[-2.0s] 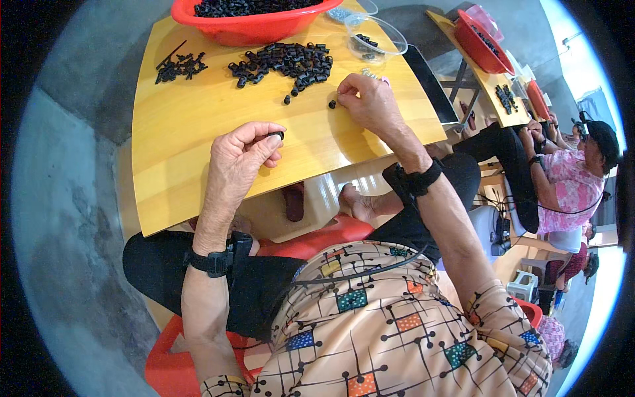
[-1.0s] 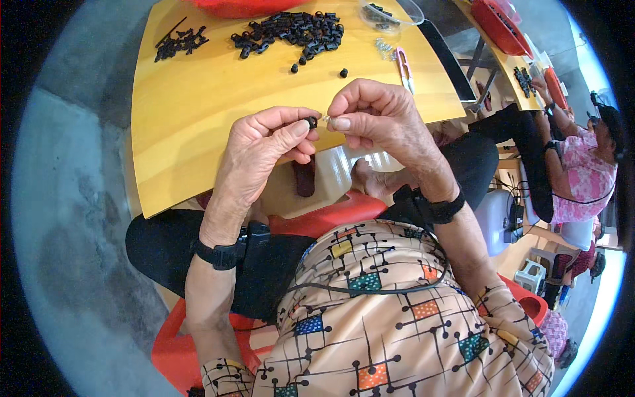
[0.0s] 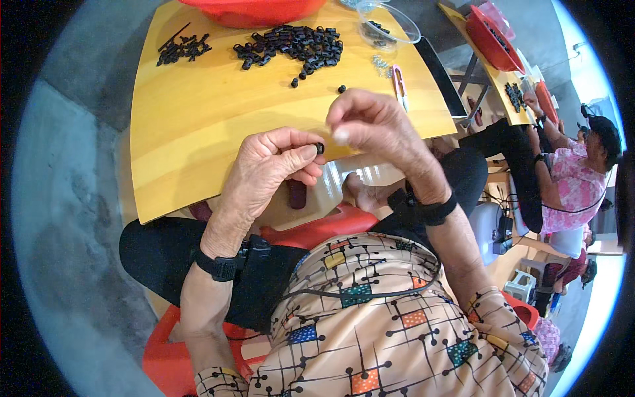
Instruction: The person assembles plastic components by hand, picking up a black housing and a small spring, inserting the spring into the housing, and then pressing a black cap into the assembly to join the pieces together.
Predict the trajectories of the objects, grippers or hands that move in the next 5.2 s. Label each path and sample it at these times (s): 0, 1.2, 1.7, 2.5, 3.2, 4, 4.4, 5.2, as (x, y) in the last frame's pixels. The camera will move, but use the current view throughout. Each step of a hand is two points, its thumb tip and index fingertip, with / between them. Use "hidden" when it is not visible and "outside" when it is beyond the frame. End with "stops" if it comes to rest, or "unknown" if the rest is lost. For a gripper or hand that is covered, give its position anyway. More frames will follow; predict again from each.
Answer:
black plastic housing: (319, 148) (314, 140) (319, 146) (343, 178) hidden hidden hidden (386, 267)
small black cap: (341, 89) (323, 142) (323, 146) (345, 178) hidden hidden hidden (391, 266)
left hand: (310, 147)/(320, 145) (307, 142)/(316, 135) (312, 148)/(319, 144) (336, 179)/(341, 178) (355, 196)/(361, 197) (367, 214)/(370, 216) (394, 269)/(392, 270) (390, 270)/(387, 269)
right hand: (334, 133)/(336, 126) (328, 141)/(330, 138) (327, 139)/(331, 139) (348, 174)/(354, 172) (366, 189)/(371, 190) (378, 219)/(385, 211) (398, 274)/(401, 256) (392, 276)/(402, 264)

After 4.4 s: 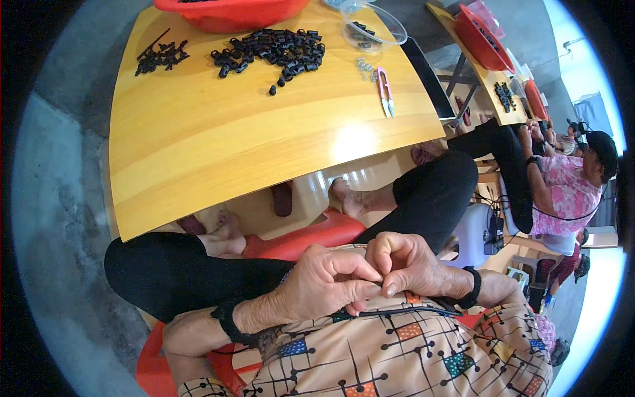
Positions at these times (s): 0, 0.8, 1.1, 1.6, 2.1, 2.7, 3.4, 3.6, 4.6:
black plastic housing: hidden (372, 285) (369, 290) (358, 249) (344, 201) (339, 206) (350, 141) (381, 25) hidden
small black cap: hidden (377, 285) (373, 290) (362, 248) (349, 199) (343, 205) (359, 137) (387, 26) hidden
left hand: (380, 288)/(378, 287) (376, 288)/(373, 286) (373, 294)/(366, 294) (371, 277)/(370, 275) (334, 201)/(341, 194) (332, 209)/(334, 204) (322, 175)/(332, 168) (292, 145)/(299, 134) (270, 106)/(263, 83)
right hand: (384, 292)/(388, 272) (378, 294)/(388, 281) (372, 300)/(385, 287) (371, 275)/(367, 259) (373, 185)/(360, 193) (349, 208)/(349, 197) (367, 132)/(368, 130) (393, 26)/(392, 29) (302, 93)/(302, 86)

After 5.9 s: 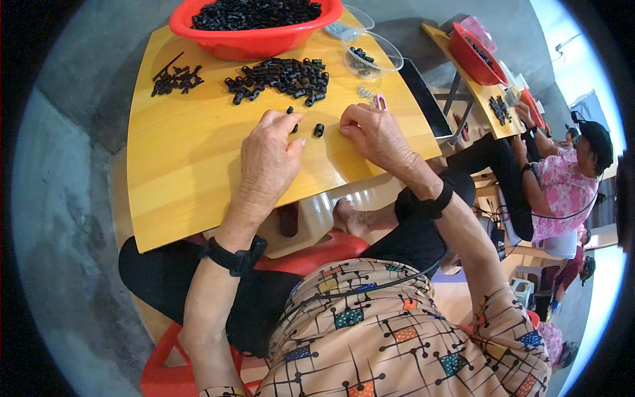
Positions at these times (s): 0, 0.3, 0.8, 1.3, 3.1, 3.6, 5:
black plastic housing: (319, 130) (322, 129) (331, 141) (311, 160) (321, 181) (324, 183) (288, 156)
small metal spring: hidden (332, 140) (336, 141) (343, 142) (326, 179) (327, 183) hidden
left hand: (300, 140)/(297, 117) (325, 138)/(320, 121) (326, 146)/(327, 135) (312, 168)/(313, 154) (311, 181)/(315, 169) (317, 184)/(320, 171) (275, 163)/(281, 155)
right hand: (347, 129)/(351, 125) (341, 142)/(348, 139) (345, 142)/(351, 138) (349, 148)/(351, 143) (332, 187)/(330, 173) (330, 190)/(333, 180) (304, 131)/(306, 121)

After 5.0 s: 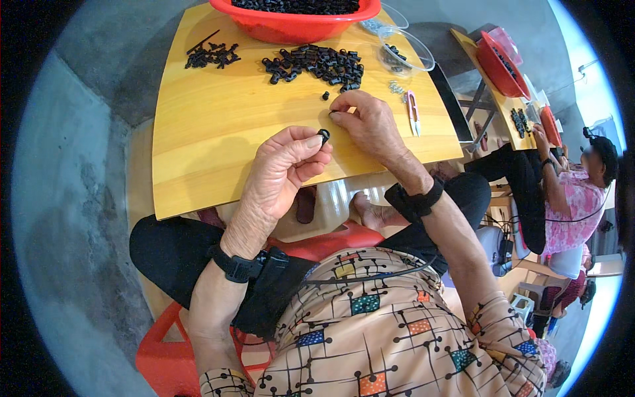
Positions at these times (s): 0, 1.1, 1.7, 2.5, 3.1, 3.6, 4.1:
black plastic housing: (323, 136) (354, 170) (389, 231) (379, 211) (382, 159) hidden hidden
small black cap: (331, 114) (365, 171) (393, 231) (384, 210) (390, 158) hidden hidden
left hand: (311, 140)/(316, 134) (349, 173)/(354, 164) (385, 235)/(384, 228) (372, 214)/(373, 210) (353, 186)/(355, 179) (338, 170)/(343, 166) (338, 169)/(343, 167)
right hand: (336, 116)/(340, 107) (371, 164)/(372, 165) (392, 234)/(398, 227) (394, 196)/(385, 205) (400, 160)/(397, 156) (423, 50)/(420, 49) (414, 88)/(414, 87)

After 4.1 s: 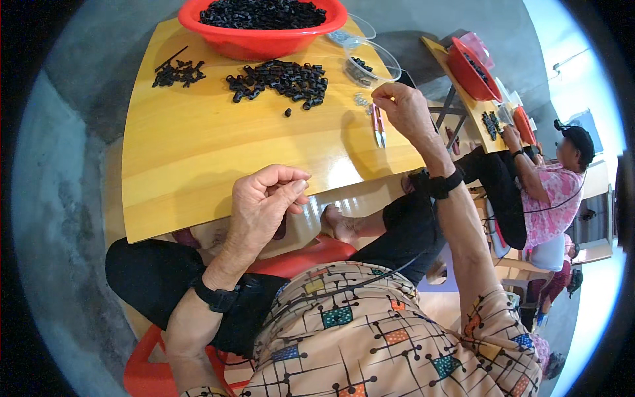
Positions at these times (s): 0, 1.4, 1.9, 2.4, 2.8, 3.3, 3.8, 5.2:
black plastic housing: hidden hidden hidden hidden (309, 99) (309, 108) (312, 126) (293, 144)
left hand: (301, 181)/(307, 178) (303, 181)/(308, 178) (303, 173)/(308, 173) (286, 153)/(292, 152) (291, 156)/(295, 154) (290, 153)/(293, 153) (286, 141)/(289, 136) (288, 140)/(292, 136)
right hand: (379, 97)/(378, 96) (376, 111)/(375, 107) (331, 111)/(338, 108) (305, 104)/(306, 97) (320, 93)/(319, 87) (318, 109)/(315, 104) (326, 127)/(321, 118) (310, 158)/(311, 148)

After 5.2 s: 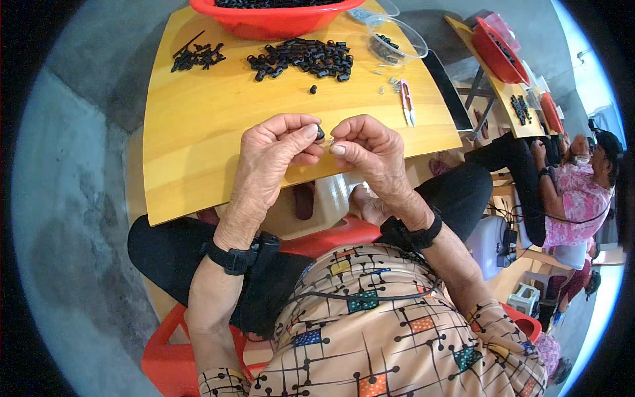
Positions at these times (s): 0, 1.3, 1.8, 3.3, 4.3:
black plastic housing: (317, 132) (330, 151) (326, 153) (317, 143) (339, 164)
small black cap: (314, 89) (314, 89) (314, 89) (360, 125) (347, 164)
left hand: (312, 128)/(316, 123) (323, 150)/(325, 143) (320, 152)/(325, 148) (305, 143)/(313, 135) (329, 163)/(333, 155)
right hand: (336, 147)/(337, 136) (339, 154)/(345, 151) (329, 155)/(336, 149) (361, 126)/(359, 122) (350, 170)/(352, 152)

